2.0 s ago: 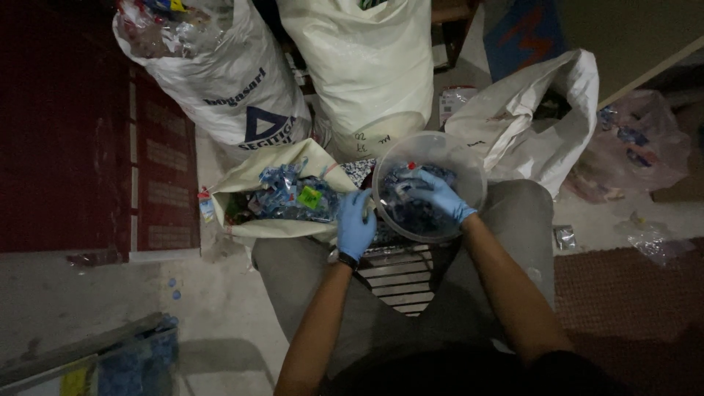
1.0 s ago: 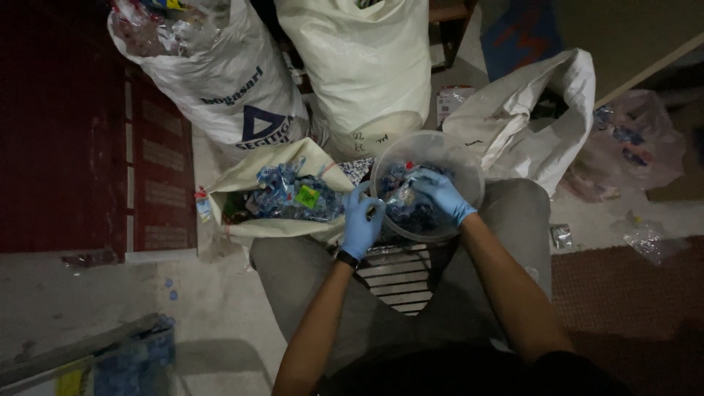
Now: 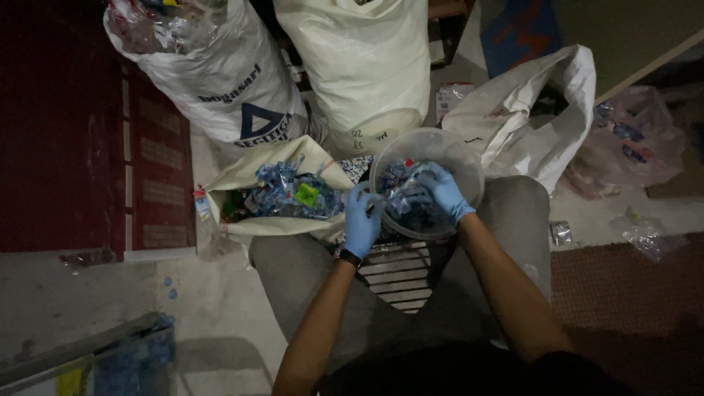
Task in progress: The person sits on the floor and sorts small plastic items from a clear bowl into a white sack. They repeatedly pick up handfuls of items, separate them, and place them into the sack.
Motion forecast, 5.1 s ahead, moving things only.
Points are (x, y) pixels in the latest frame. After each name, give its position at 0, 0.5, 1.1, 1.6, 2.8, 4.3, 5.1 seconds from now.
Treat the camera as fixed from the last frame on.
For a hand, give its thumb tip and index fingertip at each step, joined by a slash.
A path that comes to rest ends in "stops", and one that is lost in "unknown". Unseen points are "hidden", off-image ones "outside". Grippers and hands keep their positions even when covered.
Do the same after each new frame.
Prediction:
clear blue-and-white plastic label: (400, 198) (403, 187) (328, 177) hidden hidden hidden hidden
left hand: (383, 201)/(380, 197) (393, 200)/(385, 206) (321, 187)/(316, 187) (326, 193)/(312, 170) (337, 181)/(339, 174) (398, 201)/(398, 186) (388, 185)/(387, 180)
right hand: (423, 173)/(422, 169) (425, 171)/(425, 168) (440, 169)/(438, 163) (431, 172)/(429, 167) (414, 186)/(417, 181) (402, 202)/(403, 174) (405, 200)/(402, 170)

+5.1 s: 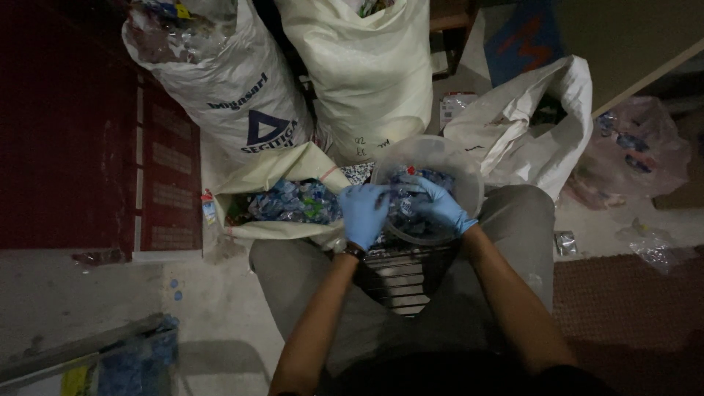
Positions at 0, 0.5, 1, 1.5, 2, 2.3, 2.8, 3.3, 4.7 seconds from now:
clear plastic wrapper with white patch: (396, 198) (387, 185) (389, 193) (391, 192) (377, 181) (349, 175) (253, 175) hidden hidden
left hand: (390, 192)/(390, 188) (373, 178)/(375, 176) (381, 183)/(385, 179) (383, 183)/(387, 179) (364, 173)/(365, 170) (331, 165)/(333, 161) (283, 188)/(277, 190) (287, 218)/(275, 208) (408, 200)/(407, 189)
right hand: (408, 207)/(405, 178) (421, 200)/(426, 179) (409, 179)/(421, 166) (409, 196)/(409, 190) (419, 193)/(422, 187) (420, 195)/(422, 191) (420, 192)/(424, 190) (423, 193)/(427, 187) (426, 185)/(422, 183)

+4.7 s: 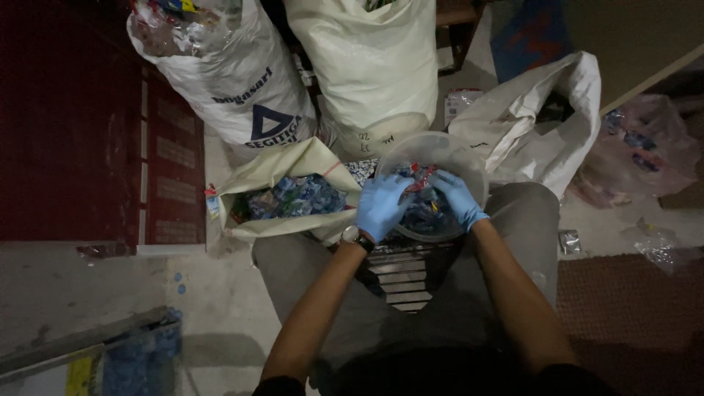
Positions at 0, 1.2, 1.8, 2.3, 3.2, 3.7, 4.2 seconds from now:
red and clear plastic wrapper: (419, 181) (359, 177) hidden hidden (300, 197) stops
blue plastic label with barcode: hidden hidden hidden hidden (427, 191) (427, 180) (413, 184)
left hand: (411, 196)/(411, 185) (349, 184)/(349, 179) (321, 212)/(315, 194) (320, 210)/(317, 195) (348, 227)/(343, 228) (372, 195)/(373, 188) (421, 187)/(410, 179)
right hand: (430, 181)/(426, 180) (421, 188)/(426, 177) (437, 183)/(445, 176) (436, 185)/(451, 159) (419, 197)/(425, 194) (424, 188)/(420, 175) (418, 194)/(416, 182)

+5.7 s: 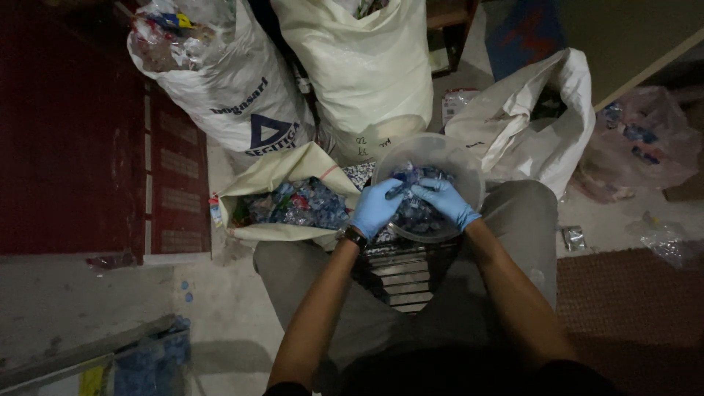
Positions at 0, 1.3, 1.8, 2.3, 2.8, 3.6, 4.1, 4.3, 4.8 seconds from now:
blue plastic label with barcode: (405, 188) (415, 178) (415, 177) (414, 176) (411, 180) (407, 196) (403, 184) stops
right hand: (411, 190)/(413, 184) (419, 179)/(417, 180) (419, 178)/(417, 180) (415, 182)/(415, 180) (411, 187)/(411, 185) (409, 197)/(405, 193) (411, 180)/(414, 174) (406, 191)/(407, 180) (408, 195)/(408, 185)

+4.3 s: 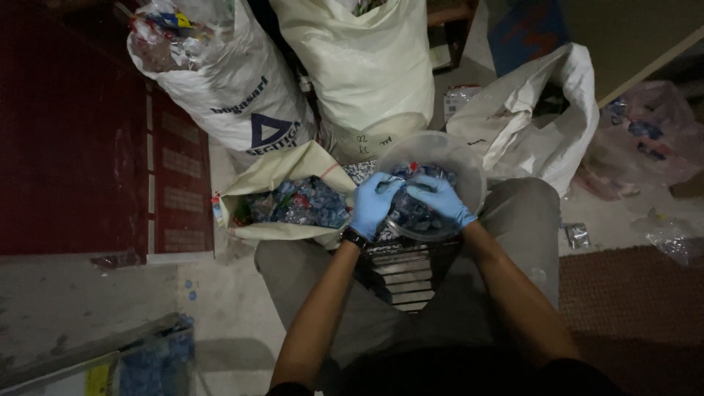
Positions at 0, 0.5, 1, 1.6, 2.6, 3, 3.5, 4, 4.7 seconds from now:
blue plastic label with barcode: (400, 185) (405, 186) (402, 189) (402, 190) (401, 190) (416, 188) (410, 196) (355, 181) hidden
left hand: (402, 184)/(395, 180) (407, 193)/(405, 182) (399, 191)/(403, 182) (397, 197)/(403, 190) (395, 196)/(396, 186) (312, 192)/(311, 192) (415, 202)/(412, 178) (355, 184)/(363, 185) (340, 204)/(334, 193)
right hand: (407, 191)/(408, 181) (409, 195)/(410, 185) (412, 194)/(407, 187) (409, 194)/(407, 187) (407, 197)/(405, 190) (416, 190)/(420, 182) (414, 197)/(417, 189) (429, 185)/(430, 180) (421, 211)/(414, 190)

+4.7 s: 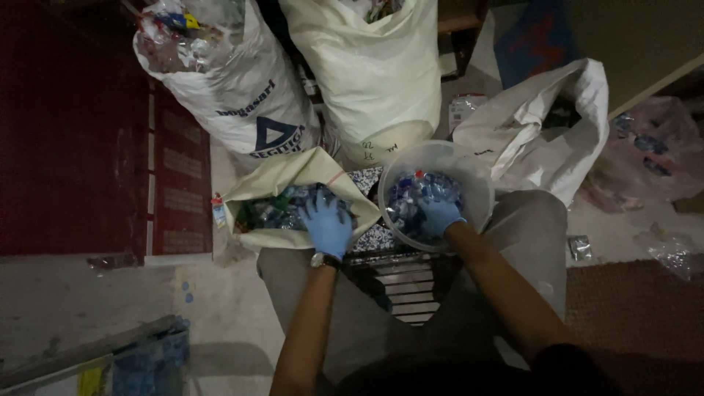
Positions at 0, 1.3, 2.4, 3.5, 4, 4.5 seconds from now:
small translucent blue plastic scrap: hidden hidden (405, 215) (388, 217) (317, 201) hidden
left hand: (343, 211)/(337, 200) (336, 192)/(341, 192) (328, 210)/(328, 196) (387, 223)/(385, 219) (315, 210)/(312, 206) (343, 212)/(330, 191)
right hand: (423, 219)/(417, 198) (430, 201)/(432, 193) (408, 222)/(403, 219) (390, 222)/(392, 221) (415, 206)/(413, 194) (410, 221)/(425, 224)

